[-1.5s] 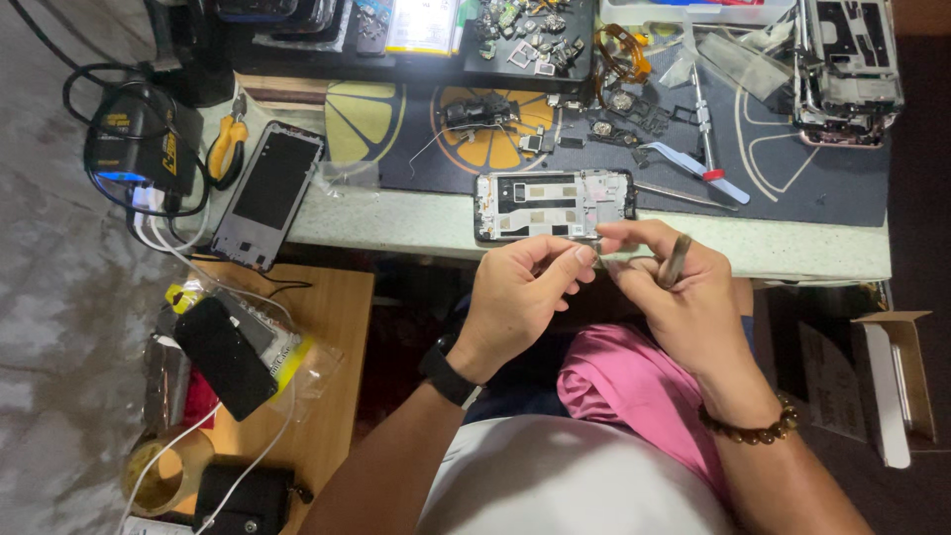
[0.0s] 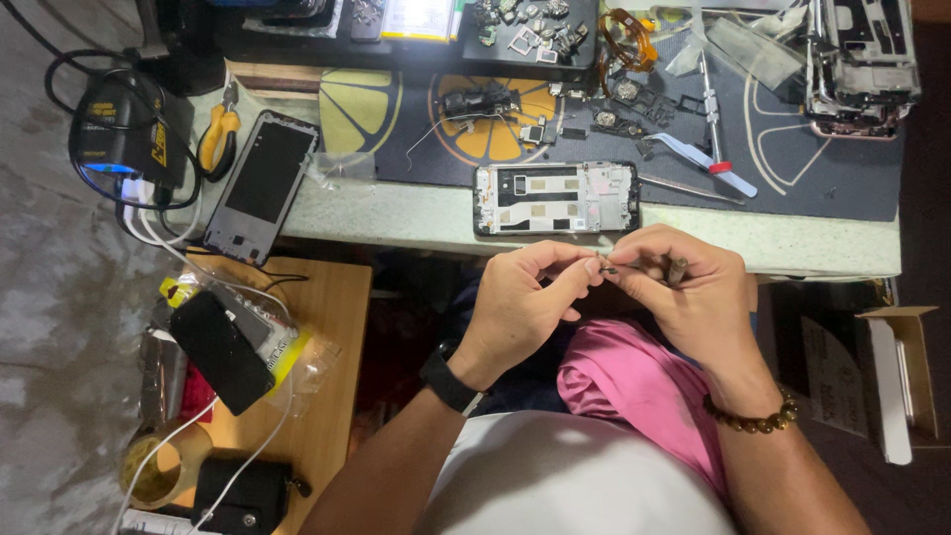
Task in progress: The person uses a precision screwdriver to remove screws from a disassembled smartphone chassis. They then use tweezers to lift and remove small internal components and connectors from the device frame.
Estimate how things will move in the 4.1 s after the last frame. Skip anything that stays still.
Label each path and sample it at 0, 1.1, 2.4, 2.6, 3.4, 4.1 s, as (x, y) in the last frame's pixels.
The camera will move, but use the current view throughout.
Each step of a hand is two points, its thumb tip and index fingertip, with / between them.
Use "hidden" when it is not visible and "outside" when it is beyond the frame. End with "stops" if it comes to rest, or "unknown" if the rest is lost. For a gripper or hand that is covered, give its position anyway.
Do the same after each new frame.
smartphone chassis with exposed silver midframe: (556, 199) (556, 199) (556, 199) (557, 200) (576, 220) (568, 227)
silver metal precision knife: (676, 270) (668, 235) (792, 185) (781, 199) (706, 247) (616, 294)
left hand: (590, 265)/(600, 259) (559, 89)/(551, 96) (571, 232)/(566, 190) (554, 245)/(557, 181) (547, 232)/(561, 199) (568, 255)/(551, 211)
right hand: (616, 272)/(615, 257) (640, 224)/(649, 214) (784, 179)/(724, 196) (797, 182)/(714, 201) (653, 239)/(655, 223) (558, 315)/(583, 258)

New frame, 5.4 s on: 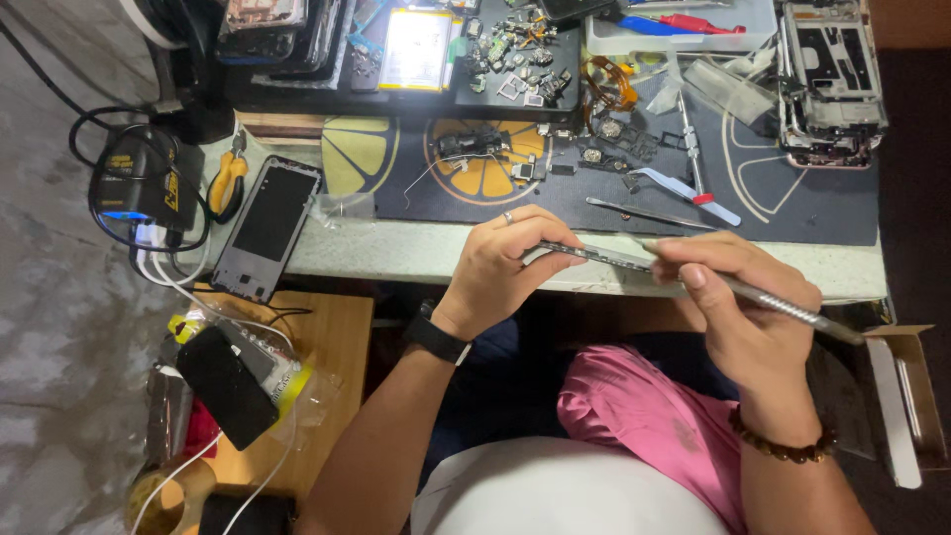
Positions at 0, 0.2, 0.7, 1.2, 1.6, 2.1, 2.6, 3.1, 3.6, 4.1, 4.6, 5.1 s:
silver metal precision knife: (758, 296) (744, 312) (724, 325) (724, 323) (723, 329) (714, 330) (717, 337) (719, 321) (722, 324) (721, 319) (728, 314) (728, 305)
right hand: (686, 265)/(672, 244) (675, 290)/(674, 273) (669, 318)/(657, 287) (670, 315)/(659, 285) (665, 316)/(653, 288) (637, 303)/(642, 285) (637, 296)/(647, 283) (641, 299)/(643, 279) (642, 300)/(645, 288) (642, 297)/(644, 283) (650, 295)/(652, 279) (652, 292)/(654, 279)

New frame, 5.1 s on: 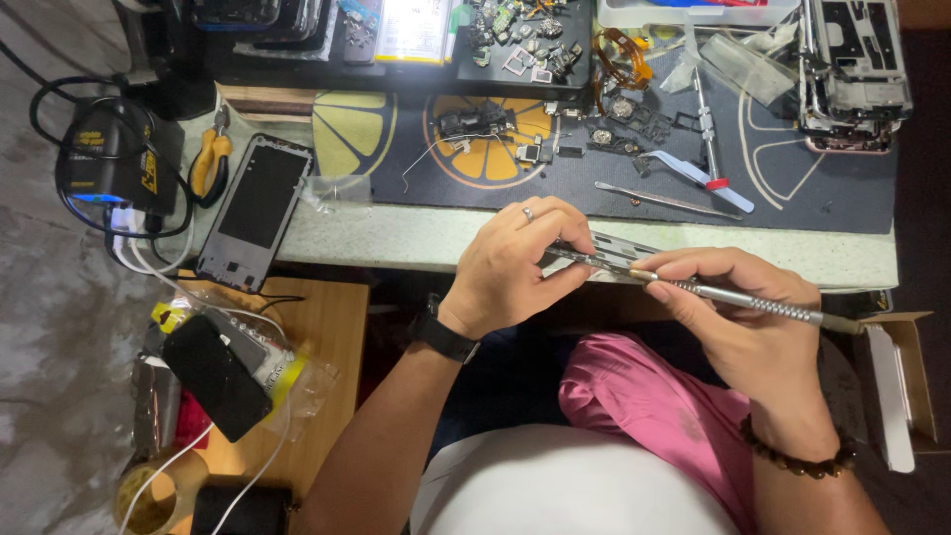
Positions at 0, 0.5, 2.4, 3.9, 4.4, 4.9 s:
silver metal precision knife: (740, 300) (745, 247) (715, 201) (722, 207) (705, 199) (736, 233)
right hand: (661, 284)/(663, 271) (671, 260)/(659, 252) (664, 233)/(653, 232) (659, 240)/(652, 235) (656, 235)/(645, 230) (664, 260)/(658, 250)

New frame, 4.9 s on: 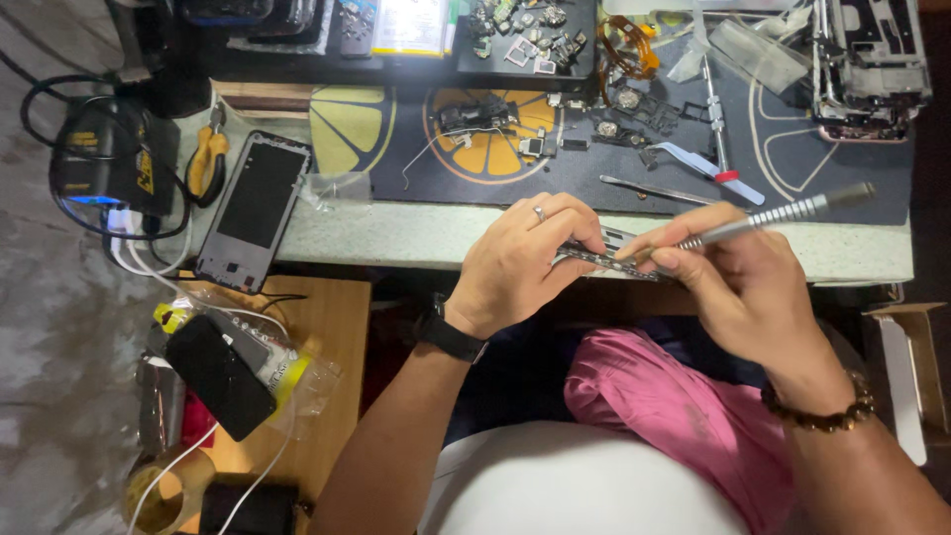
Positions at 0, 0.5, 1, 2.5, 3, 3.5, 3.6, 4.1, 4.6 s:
silver metal precision knife: (743, 224) (712, 187) (724, 196) (737, 306) (743, 293) (756, 273) (785, 269) (647, 294) (626, 292)
right hand: (669, 252)/(663, 242) (657, 228)/(646, 228) (668, 232)/(660, 227) (643, 289)/(666, 279) (653, 281)/(664, 268) (669, 264)/(676, 259) (701, 260)/(700, 256) (646, 287)/(628, 265) (631, 280)/(616, 256)

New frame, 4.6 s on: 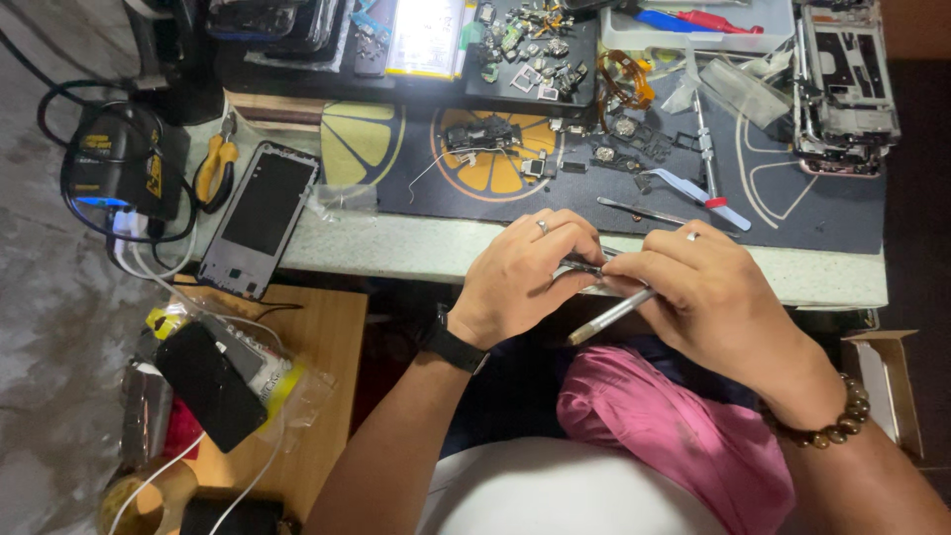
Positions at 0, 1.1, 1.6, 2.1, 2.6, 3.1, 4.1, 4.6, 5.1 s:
silver metal precision knife: (627, 306) (618, 259) (622, 265) (628, 252) (623, 244) (628, 235) stops
right hand: (631, 295)/(618, 271) (607, 270)/(621, 258) (603, 275)/(608, 264) (608, 261)/(621, 277) (603, 261)/(621, 277) (606, 258)/(621, 273) stops

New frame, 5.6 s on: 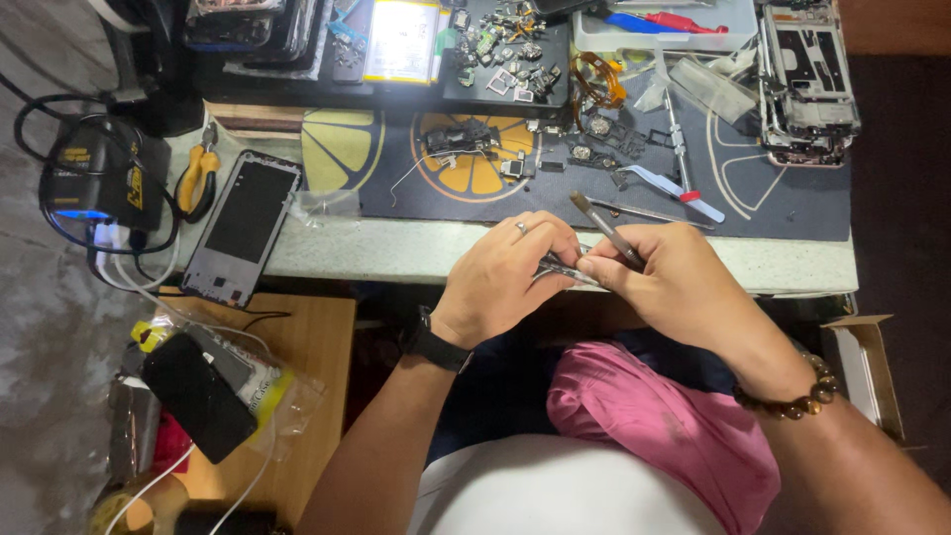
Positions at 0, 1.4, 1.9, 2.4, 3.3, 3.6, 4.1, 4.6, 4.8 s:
smartphone chassis with exposed silver midframe: (580, 269) (586, 289) (558, 238) stops
silver metal precision knife: (614, 236) (655, 221) (730, 239) (636, 251) (667, 275) (647, 272) (659, 256) (626, 183) (615, 187)
small thin flex connector strip: hidden hidden (656, 226) (575, 250) hidden hidden hidden hidden hidden
left hand: (568, 282)/(565, 259) (547, 303)/(553, 286) (517, 268)/(525, 248) (574, 277)/(570, 246) (537, 47)/(532, 48) outside/(518, 1) (517, 108)/(507, 108) (515, 288)/(506, 191) (510, 290)/(514, 190)
right hand: (587, 265)/(591, 270) (612, 244)/(607, 249) (667, 226)/(665, 227) (593, 258)/(588, 258) (652, 231)/(659, 228) (640, 233)/(650, 229) (642, 232)/(646, 233) (643, 196)/(649, 188) (634, 192)/(641, 185)

